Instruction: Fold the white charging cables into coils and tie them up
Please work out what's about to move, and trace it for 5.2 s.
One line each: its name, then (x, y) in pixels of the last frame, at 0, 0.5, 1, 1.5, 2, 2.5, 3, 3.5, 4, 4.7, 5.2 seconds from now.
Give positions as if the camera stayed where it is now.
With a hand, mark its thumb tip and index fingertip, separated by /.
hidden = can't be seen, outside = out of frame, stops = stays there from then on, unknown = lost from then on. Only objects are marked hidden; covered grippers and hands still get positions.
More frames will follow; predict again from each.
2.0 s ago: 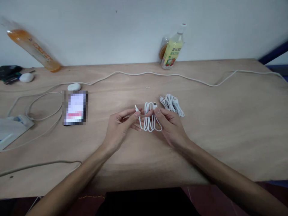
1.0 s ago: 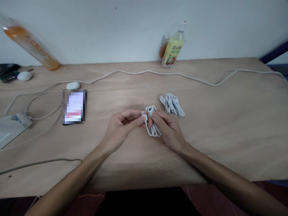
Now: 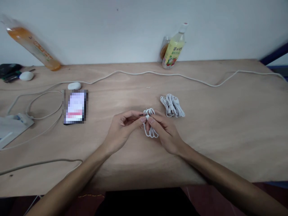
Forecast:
left hand: (149, 118)/(148, 121) (149, 117)/(146, 121) (148, 120)/(145, 113) (150, 118)/(146, 116) stops
right hand: (148, 117)/(149, 134) (144, 120)/(144, 131) (147, 114)/(148, 127) stops

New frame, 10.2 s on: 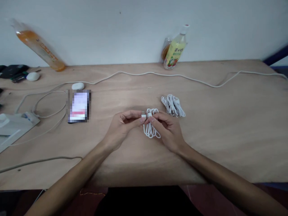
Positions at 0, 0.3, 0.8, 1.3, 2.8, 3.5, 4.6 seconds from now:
right hand: (149, 118)/(144, 126) (149, 118)/(148, 129) stops

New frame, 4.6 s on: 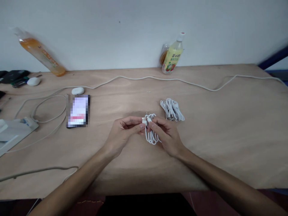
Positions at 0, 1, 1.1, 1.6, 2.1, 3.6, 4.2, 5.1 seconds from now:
left hand: (150, 125)/(148, 124) (148, 124)/(147, 122) (148, 124)/(148, 122) (149, 124)/(147, 123) (149, 124)/(147, 123) (148, 125)/(146, 123) (148, 124)/(146, 115) (147, 124)/(145, 118)

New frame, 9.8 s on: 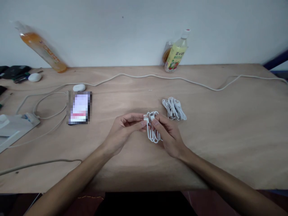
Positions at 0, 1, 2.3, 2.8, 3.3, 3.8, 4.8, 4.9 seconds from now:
left hand: (150, 122)/(149, 118) (151, 124)/(148, 120) (152, 124)/(149, 120) (151, 125)/(149, 118) (152, 125)/(152, 119) (151, 123)/(146, 124) (155, 126)/(149, 125) (156, 127)/(150, 124)

